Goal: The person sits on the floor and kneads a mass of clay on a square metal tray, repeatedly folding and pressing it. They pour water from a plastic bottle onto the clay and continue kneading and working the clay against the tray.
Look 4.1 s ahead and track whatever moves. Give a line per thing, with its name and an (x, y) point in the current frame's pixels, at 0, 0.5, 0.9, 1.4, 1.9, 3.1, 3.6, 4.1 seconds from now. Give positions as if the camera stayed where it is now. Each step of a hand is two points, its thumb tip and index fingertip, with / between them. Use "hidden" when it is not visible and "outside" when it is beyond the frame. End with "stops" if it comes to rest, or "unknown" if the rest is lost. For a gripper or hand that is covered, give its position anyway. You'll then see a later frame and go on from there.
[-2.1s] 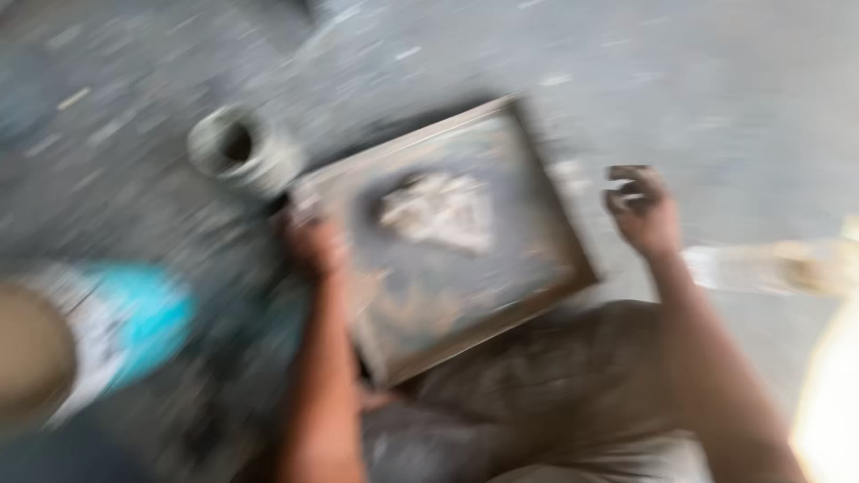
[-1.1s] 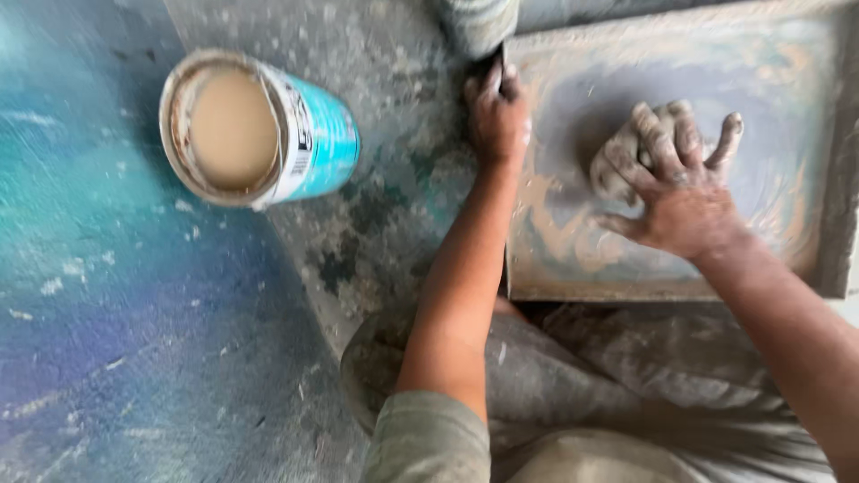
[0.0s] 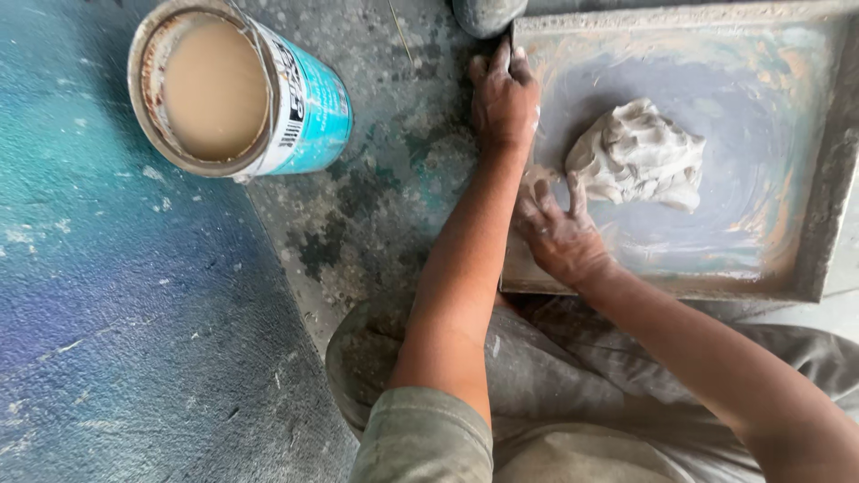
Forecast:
lump of grey clay: (639, 157) (635, 155) (688, 162) (641, 166) (634, 164) (662, 155) (636, 146) (634, 169)
left hand: (520, 53)/(509, 33) (516, 50)/(504, 30) (515, 51)/(505, 30) (505, 68)/(494, 56) (505, 56)/(495, 44) (506, 68)/(497, 50) (511, 61)/(499, 43) (500, 76)/(488, 52)
right hand: (537, 240)/(519, 220) (522, 224)/(519, 183) (662, 181)/(675, 144) (550, 114)/(557, 92) (650, 208)/(619, 199) (642, 203)/(671, 152) (607, 161)/(598, 125) (612, 204)/(606, 199)

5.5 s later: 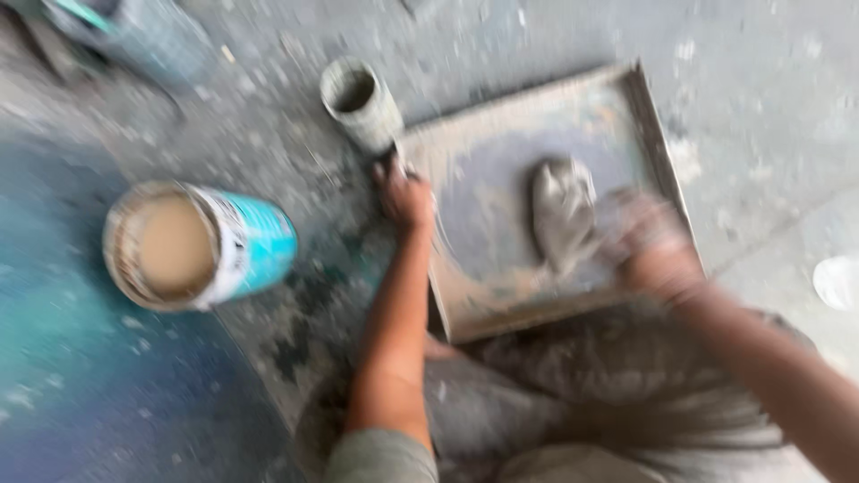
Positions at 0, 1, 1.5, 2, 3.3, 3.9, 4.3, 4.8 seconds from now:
lump of grey clay: (564, 215) (573, 214) (559, 213) (552, 216) (558, 207) (578, 225) (554, 197) (565, 201)
left hand: (407, 167)/(394, 149) (411, 180)/(394, 156) (407, 166)/(393, 150) (408, 177)/(390, 161) (410, 176)/(387, 168) (408, 168)/(385, 159) stops
right hand: (599, 254)/(589, 226) (495, 234)/(488, 187) (531, 275)/(514, 253) (509, 169)/(521, 143) (547, 238)/(546, 189) (566, 283)/(559, 233) (475, 213)/(476, 179) (577, 225)/(583, 176)

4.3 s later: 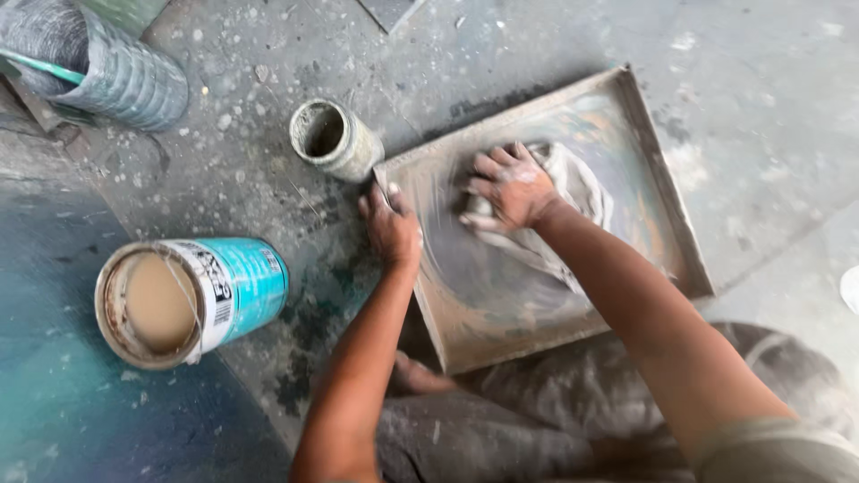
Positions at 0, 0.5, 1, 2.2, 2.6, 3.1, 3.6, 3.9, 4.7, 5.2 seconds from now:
lump of grey clay: (550, 208) (561, 214) (555, 209) (528, 234) (544, 230) (536, 239) (523, 255) (523, 249) (511, 240) (499, 244)
right hand: (468, 230)/(468, 193) (575, 238)/(578, 186) (531, 165)/(534, 135) (498, 219)/(491, 181) (568, 162)/(568, 144) (457, 259)/(447, 234) (526, 229)/(547, 278) (504, 208)/(513, 207) (529, 249)/(537, 218) (467, 223)/(467, 187)

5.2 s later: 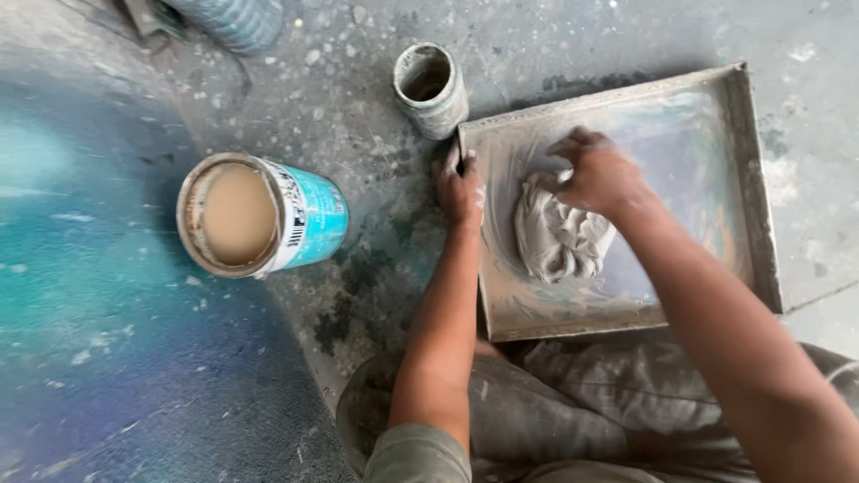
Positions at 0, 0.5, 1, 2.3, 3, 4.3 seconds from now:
lump of grey clay: (561, 228) (629, 218) (620, 216) (602, 208) (600, 208) (598, 194)
left hand: (472, 145)/(456, 134) (493, 144)/(469, 121) (603, 134)/(588, 91) (481, 140)/(464, 127) (482, 140)/(469, 133) outside
right hand: (533, 201)/(539, 166) (648, 256)/(648, 209) (652, 234)/(660, 178) (600, 210)/(602, 176) (517, 195)/(517, 145) outside

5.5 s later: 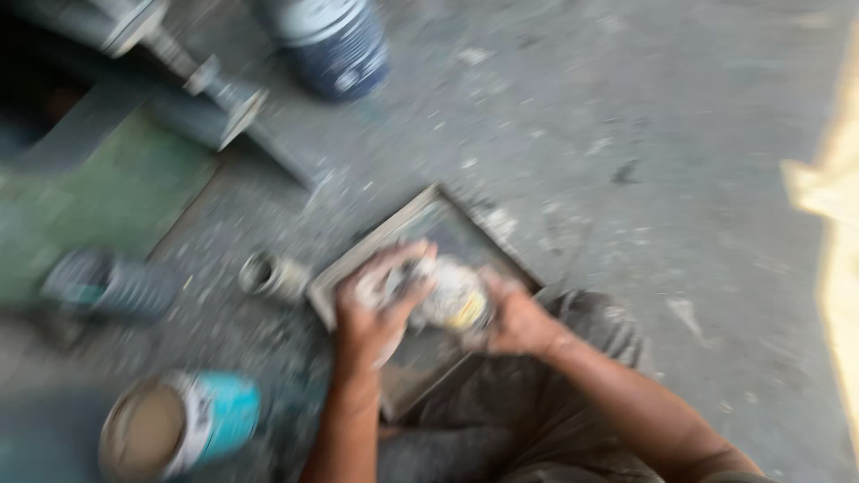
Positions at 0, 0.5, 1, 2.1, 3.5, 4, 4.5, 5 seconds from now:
clear plastic water bottle: (456, 298) (481, 258) (498, 266) (494, 273) (449, 269) (281, 364) (251, 375) (251, 375)
small bottle cap: (407, 275) (325, 330) (348, 306) (378, 309) (388, 272) (334, 307) (276, 344) (214, 383)
left hand: (434, 281)/(426, 250) (341, 309)/(329, 315) (353, 296)/(353, 292) (391, 313)/(383, 294) (399, 280)/(384, 261) (251, 360)/(241, 370) (221, 394)/(252, 352) (345, 317)/(321, 315)
right hand: (463, 340)/(458, 281) (491, 288)/(496, 234) (510, 289)/(499, 248) (513, 296)/(501, 254) (465, 297)/(472, 238) (299, 390)/(290, 337) (322, 388)/(297, 348) (379, 310)/(388, 273)

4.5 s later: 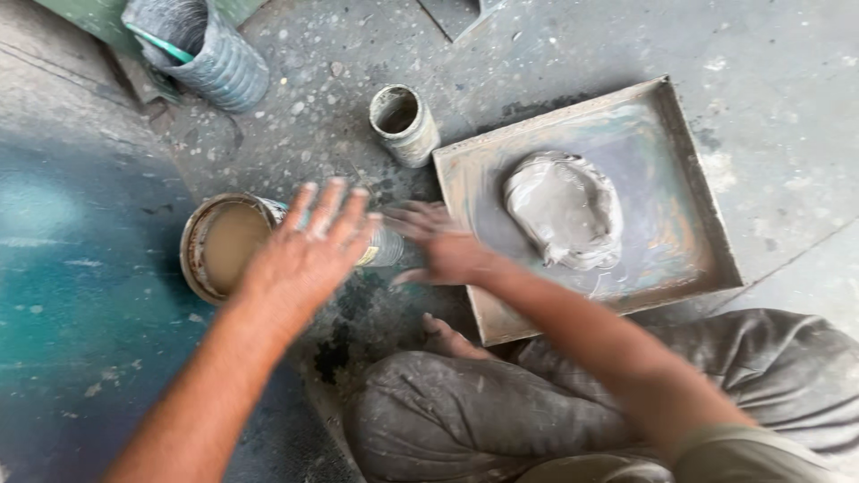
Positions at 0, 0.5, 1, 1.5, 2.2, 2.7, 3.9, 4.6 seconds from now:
lump of grey clay: (564, 209) (568, 209) (581, 224) (583, 218) (575, 213) (563, 204) (554, 203) (567, 208)
small bottle cap: (408, 226) (325, 239) stops
left hand: (328, 255)/(373, 219) (455, 199)/(428, 184) (454, 195)/(438, 185) (455, 200)/(440, 190) (445, 189)/(442, 196) (452, 186)/(441, 186) (449, 184)/(440, 188) (453, 178)/(440, 181)
right hand: (413, 273)/(402, 219) (497, 209)/(524, 169) (557, 250)/(552, 212) (549, 250)/(544, 217) (477, 232)/(473, 203) (577, 264)/(556, 243) (567, 254)/(557, 243) (480, 201)/(494, 162)

